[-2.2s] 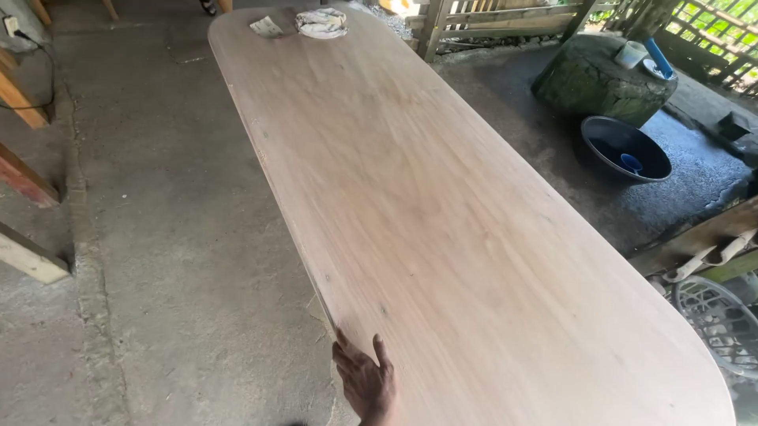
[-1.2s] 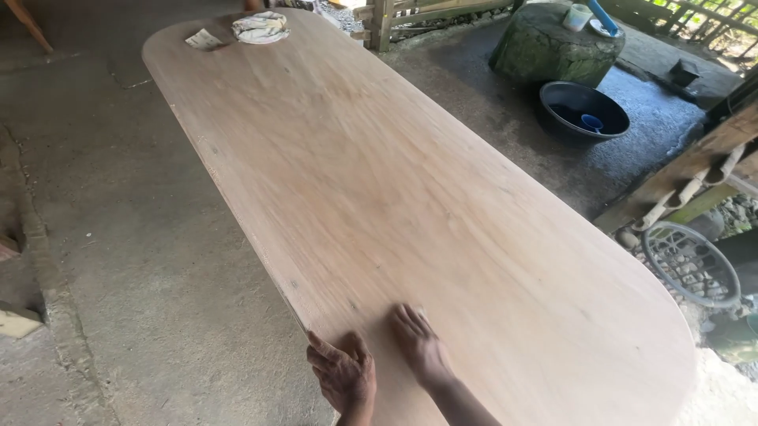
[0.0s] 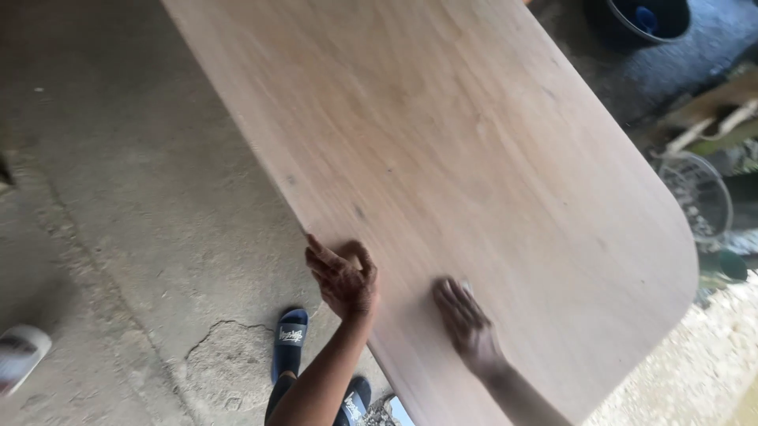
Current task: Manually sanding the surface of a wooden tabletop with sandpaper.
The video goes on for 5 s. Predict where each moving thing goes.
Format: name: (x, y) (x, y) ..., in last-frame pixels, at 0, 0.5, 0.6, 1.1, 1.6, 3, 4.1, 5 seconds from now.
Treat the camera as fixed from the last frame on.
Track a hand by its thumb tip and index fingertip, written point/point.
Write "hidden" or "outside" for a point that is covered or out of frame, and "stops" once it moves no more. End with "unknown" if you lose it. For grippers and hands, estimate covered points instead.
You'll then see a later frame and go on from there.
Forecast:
small folded piece of sandpaper: (459, 291) (478, 338) (473, 328) (453, 297) (416, 219) (416, 221) (526, 376) (478, 286)
right hand: (445, 311)/(438, 288) (456, 352)/(450, 326) (457, 348)/(450, 324) (434, 318)/(430, 292) (415, 247)/(393, 229) (414, 250)/(397, 224) (497, 378)/(497, 355) (459, 310)/(455, 285)

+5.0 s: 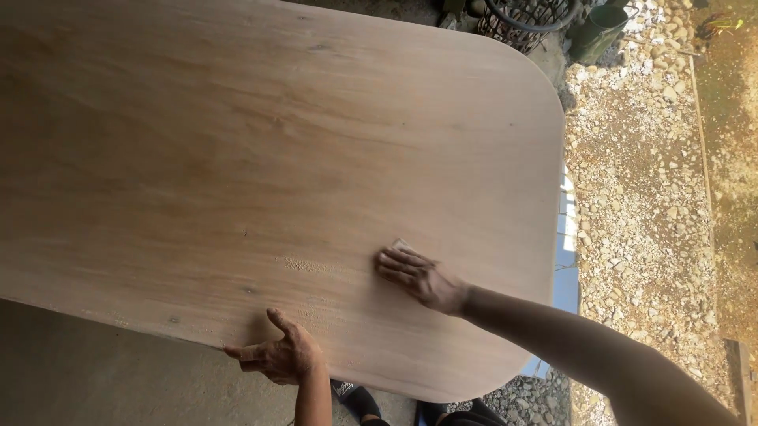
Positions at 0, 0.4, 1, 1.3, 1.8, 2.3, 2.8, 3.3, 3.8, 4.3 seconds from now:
small folded piece of sandpaper: (400, 251) (422, 256) (359, 209) (485, 269) (359, 218) (375, 237) (468, 297) (333, 245) (359, 264) (450, 309)
right hand: (403, 283)/(382, 268) (423, 288)/(401, 273) (369, 241)/(348, 226) (479, 292)/(453, 275) (368, 250)/(348, 236) (380, 272)/(359, 257) (454, 324)/(433, 304) (349, 282)/(325, 266) (374, 292)/(348, 285) (447, 339)/(424, 326)

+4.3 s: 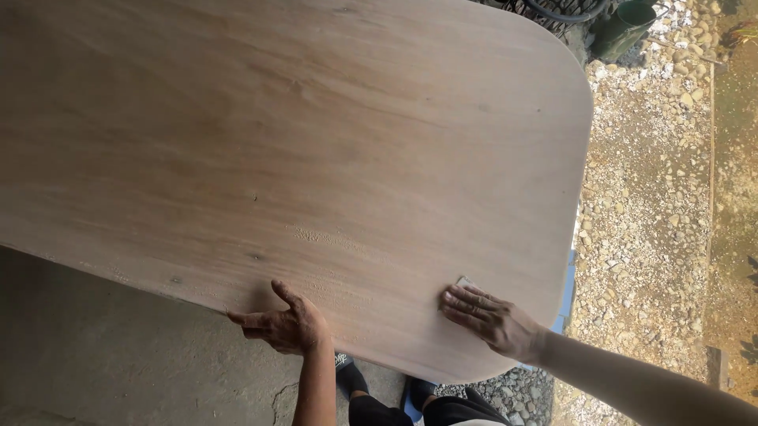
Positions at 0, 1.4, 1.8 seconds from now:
small folded piece of sandpaper: (462, 286) (465, 290) (314, 225)
right hand: (456, 316)/(434, 301) (459, 320)/(434, 303) (332, 263)/(304, 250)

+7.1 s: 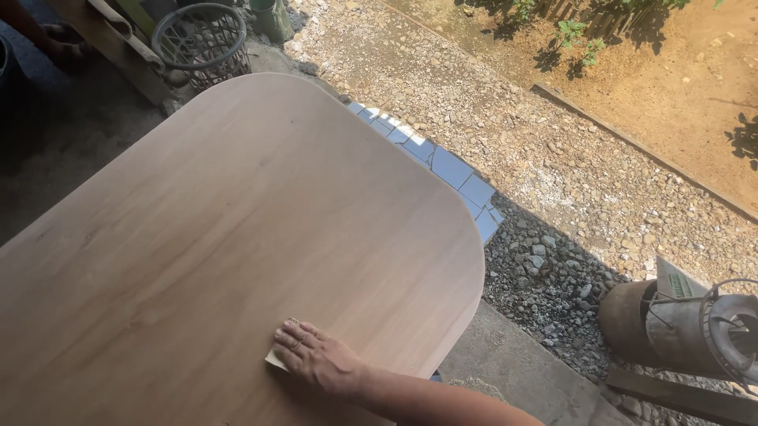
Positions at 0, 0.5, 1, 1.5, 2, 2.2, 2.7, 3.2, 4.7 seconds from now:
small folded piece of sandpaper: (278, 356) (322, 306) (401, 207) (420, 182) (354, 357) (473, 239) (428, 312) (436, 303) (451, 251)
right hand: (311, 342)/(292, 323) (355, 299)/(343, 272) (400, 226)/(393, 203) (418, 206)/(403, 190) (388, 358)/(357, 341) (466, 259)/(460, 241) (434, 326)/(422, 307) (447, 316)/(442, 293) (458, 264)/(456, 256)

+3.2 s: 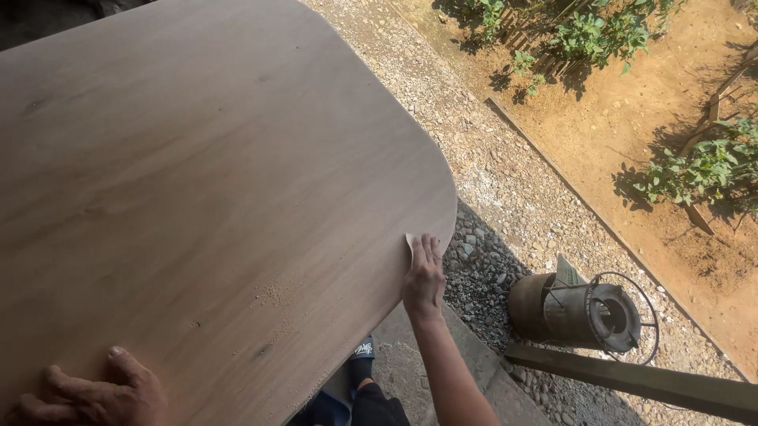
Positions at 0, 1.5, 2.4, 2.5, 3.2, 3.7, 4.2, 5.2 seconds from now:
small folded piece of sandpaper: (412, 244) (429, 202) (260, 322) (294, 293) (330, 274) (222, 336) (275, 328) outside
left hand: (118, 353)/(49, 373) (133, 339)/(76, 354) (197, 393)/(136, 406) (196, 394)/(137, 408) (190, 397)/(134, 414) (184, 395)/(129, 412) (167, 410)/outside outside
right hand: (420, 255)/(418, 235) (434, 213)/(433, 208) (318, 299)/(275, 294) (333, 280)/(301, 283) (354, 263)/(331, 276) (261, 322)/(227, 333) (299, 330)/(269, 336) outside

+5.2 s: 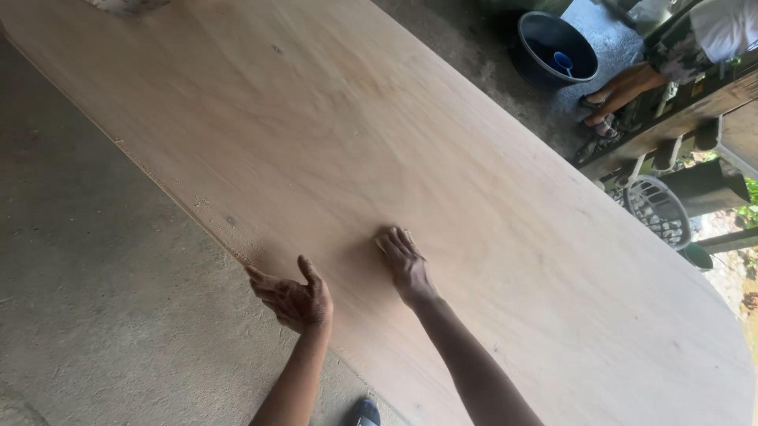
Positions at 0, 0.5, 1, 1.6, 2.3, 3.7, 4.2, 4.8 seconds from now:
small folded piece of sandpaper: (387, 241) (453, 318) (452, 304) (401, 238) (393, 233) (416, 266) (453, 313) (503, 375)
left hand: (301, 256)/(247, 268) (305, 274)/(263, 292) (302, 272)/(261, 288) (306, 270)/(262, 290) (308, 269)/(262, 291) (305, 275)/(262, 296) (302, 270)/(258, 287) (295, 275)/(260, 291)
right hand: (394, 263)/(385, 246) (443, 315)/(431, 294) (457, 331)/(446, 312) (414, 261)/(407, 245) (399, 247)/(392, 233) (411, 245)/(410, 222) (433, 266)/(435, 251) (490, 334)/(494, 315)

